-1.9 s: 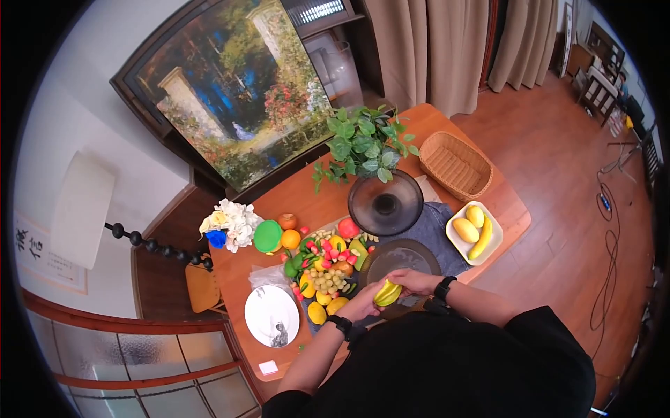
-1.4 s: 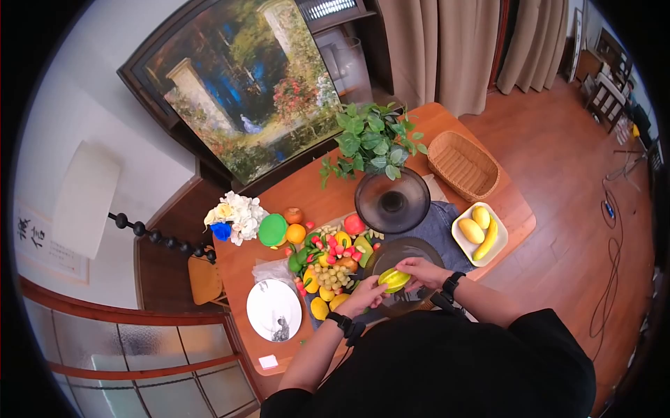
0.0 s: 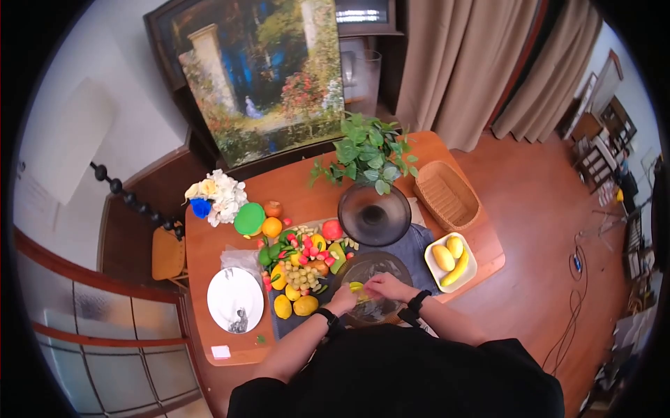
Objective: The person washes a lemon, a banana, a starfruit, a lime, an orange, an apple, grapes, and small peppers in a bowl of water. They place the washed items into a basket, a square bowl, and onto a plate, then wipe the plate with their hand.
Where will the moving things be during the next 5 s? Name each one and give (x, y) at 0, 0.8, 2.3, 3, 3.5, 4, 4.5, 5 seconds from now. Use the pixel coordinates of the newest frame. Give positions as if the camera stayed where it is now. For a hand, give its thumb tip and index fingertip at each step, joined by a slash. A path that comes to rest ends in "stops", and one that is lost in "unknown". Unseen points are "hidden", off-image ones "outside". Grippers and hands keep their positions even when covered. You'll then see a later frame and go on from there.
yellow-green starfruit: (358, 289) (366, 288) (365, 293) (357, 291) (367, 293) (390, 282) (476, 266) (472, 262)
left hand: (361, 292)/(353, 291) (356, 278)/(361, 289) (367, 293)/(362, 279) (364, 299)/(345, 288) (366, 300)/(356, 291) (355, 295)/(351, 283) (347, 291)/(345, 282) (345, 293)/(342, 284)
right hand: (369, 284)/(366, 290) (367, 298)/(365, 277) (367, 278)/(369, 276) (381, 273)/(385, 274) (370, 281)/(375, 273) (398, 285)/(398, 273) (474, 269)/(482, 270) (469, 266)/(479, 266)

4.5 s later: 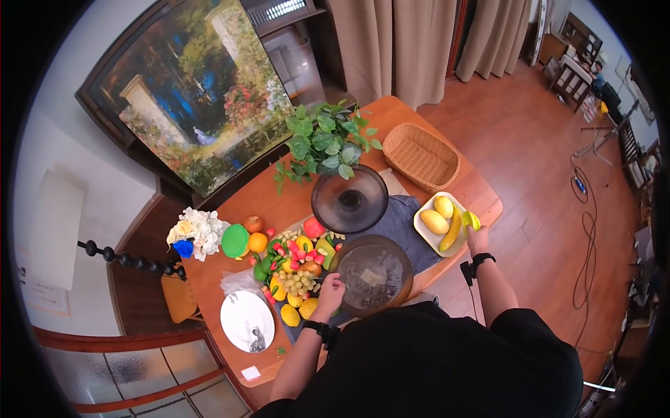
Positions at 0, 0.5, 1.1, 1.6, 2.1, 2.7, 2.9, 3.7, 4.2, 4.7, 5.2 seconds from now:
yellow-green starfruit: (471, 222) (465, 218) (454, 218) stops
green lime: hidden hidden hidden (330, 309) (330, 309) (329, 306) (332, 303) (345, 286) (362, 283) (357, 291) (358, 294)
left hand: (343, 285)/(339, 276) (342, 287)/(337, 278) (340, 285)/(337, 277) (329, 286)/(328, 279) (301, 279)/(295, 272) (328, 313)/(325, 302) (337, 318)/(331, 298) (351, 290)/(339, 279) (360, 280)/(361, 288) (359, 294)/(352, 279) (365, 308)/(357, 307)
right hand: (469, 225)/(478, 224) (463, 225)/(473, 221) (451, 226)/(465, 215) (453, 217)/(468, 212) (448, 220)/(458, 205) (418, 242)/(417, 222) (399, 251)/(395, 237) (382, 262)/(380, 260) (367, 289)/(354, 272) (359, 300)/(358, 283) (363, 298)/(361, 287)

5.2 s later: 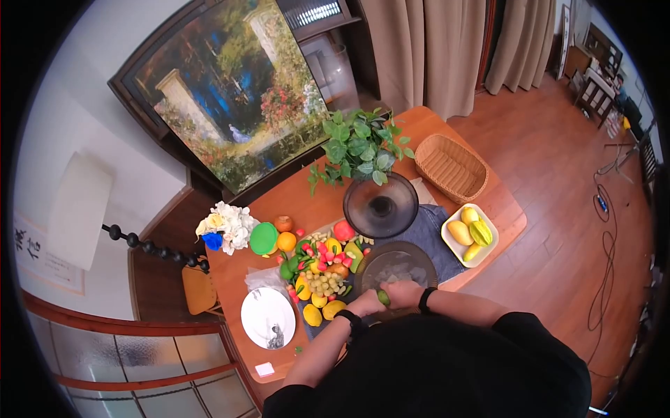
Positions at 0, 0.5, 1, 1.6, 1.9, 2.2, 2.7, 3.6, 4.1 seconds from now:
left hand: (389, 312)/(381, 310) (388, 304)/(387, 294) (390, 306)/(383, 293) (389, 302)/(375, 288) (393, 302)/(389, 293) (384, 313)/(380, 300) (385, 283)/(384, 287) (393, 296)/(383, 287) (388, 299)/(381, 303)
right hand: (387, 302)/(387, 291) (393, 310)/(390, 297) (390, 301)/(391, 292) (382, 281)/(377, 282) (389, 297)/(380, 283) (393, 308)/(388, 299) (390, 307)/(387, 296) (393, 304)/(395, 298) (390, 293)/(385, 283)

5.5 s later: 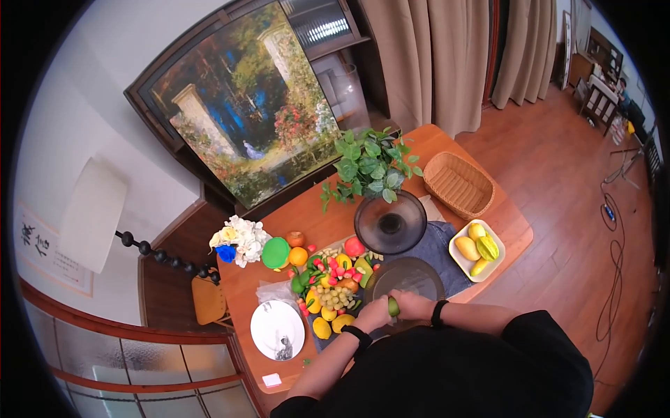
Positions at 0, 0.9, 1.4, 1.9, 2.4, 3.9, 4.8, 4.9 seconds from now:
green lime: (393, 306) (391, 308) (394, 311) (393, 311) (389, 311) (395, 303) (404, 298) (402, 299)
left hand: (389, 312)/(386, 303) (398, 320)/(391, 318) (398, 317)/(392, 311) (388, 321)/(381, 313) (387, 318)/(378, 307) (399, 313)/(384, 301) (406, 307)/(395, 293) (405, 309)/(395, 295)
right hand: (394, 312)/(390, 297) (396, 312)/(390, 297) (397, 323)/(399, 316) (401, 312)/(390, 305) (390, 297)/(387, 302) (409, 283)/(409, 283) (399, 283)/(403, 299) (399, 283)/(401, 299)

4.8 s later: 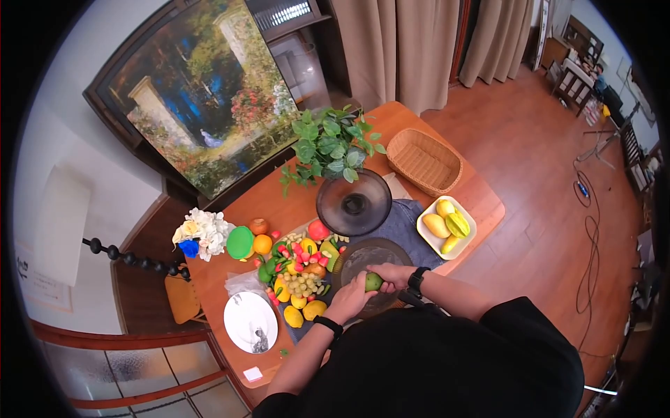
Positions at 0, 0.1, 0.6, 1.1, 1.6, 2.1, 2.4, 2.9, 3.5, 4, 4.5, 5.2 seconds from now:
green lime: (373, 281) (371, 282) (382, 263) (479, 218) (471, 226) stops
yellow lemon: (314, 310) (314, 310) (314, 310) (314, 310) (314, 310) (314, 310) (314, 310) (316, 307) (350, 288) (359, 283) (365, 284) (363, 287)
left hand: (375, 291)/(363, 276) (374, 292)/(362, 278) (361, 292)/(356, 284) (359, 290)/(354, 280) (353, 291)/(348, 282) (311, 301)/(308, 299) (313, 316)/(304, 309) (313, 316)/(307, 305) (356, 297)/(344, 277) (365, 281)/(357, 282) (368, 289)/(363, 289) (366, 298)/(361, 287)
right hand: (367, 265)/(372, 282) (366, 266)/(370, 282) (384, 268)/(381, 258) (479, 214)/(484, 215) (471, 218)/(477, 222) (471, 205)/(477, 198) (414, 227)/(412, 216) (382, 272)/(377, 264) (370, 264)/(365, 269) (383, 261)/(382, 261) (371, 290)/(358, 270) (369, 294)/(366, 279)

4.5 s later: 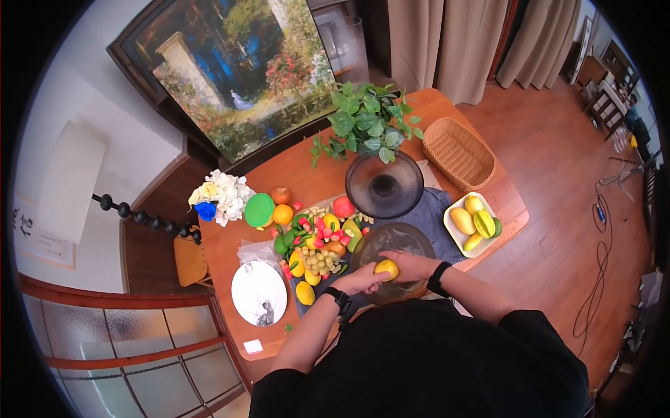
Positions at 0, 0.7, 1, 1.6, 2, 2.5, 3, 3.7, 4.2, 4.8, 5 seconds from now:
yellow lemon: (386, 270) (384, 273) (382, 274) (387, 277) (380, 282) (390, 268) (378, 269) (384, 272) (380, 269) (389, 276) (389, 273)
left hand: (389, 276)/(383, 274) (385, 284)/(381, 272) (389, 282)/(383, 283) (381, 280)/(381, 268) (383, 298)/(380, 290) (385, 282)/(383, 262) (388, 281)/(366, 267) (393, 273)/(373, 270) (388, 276)/(371, 267) (390, 284)/(384, 269) (384, 279)/(380, 265)
right hand: (392, 277)/(382, 254) (389, 281)/(388, 265) (388, 274)/(381, 263) (392, 291)/(390, 279) (391, 282)/(386, 274) (395, 283)/(396, 270) (403, 269)/(399, 257) (399, 251)/(397, 256) (398, 250)/(394, 252) (394, 288)/(389, 267) (392, 282)/(389, 264)

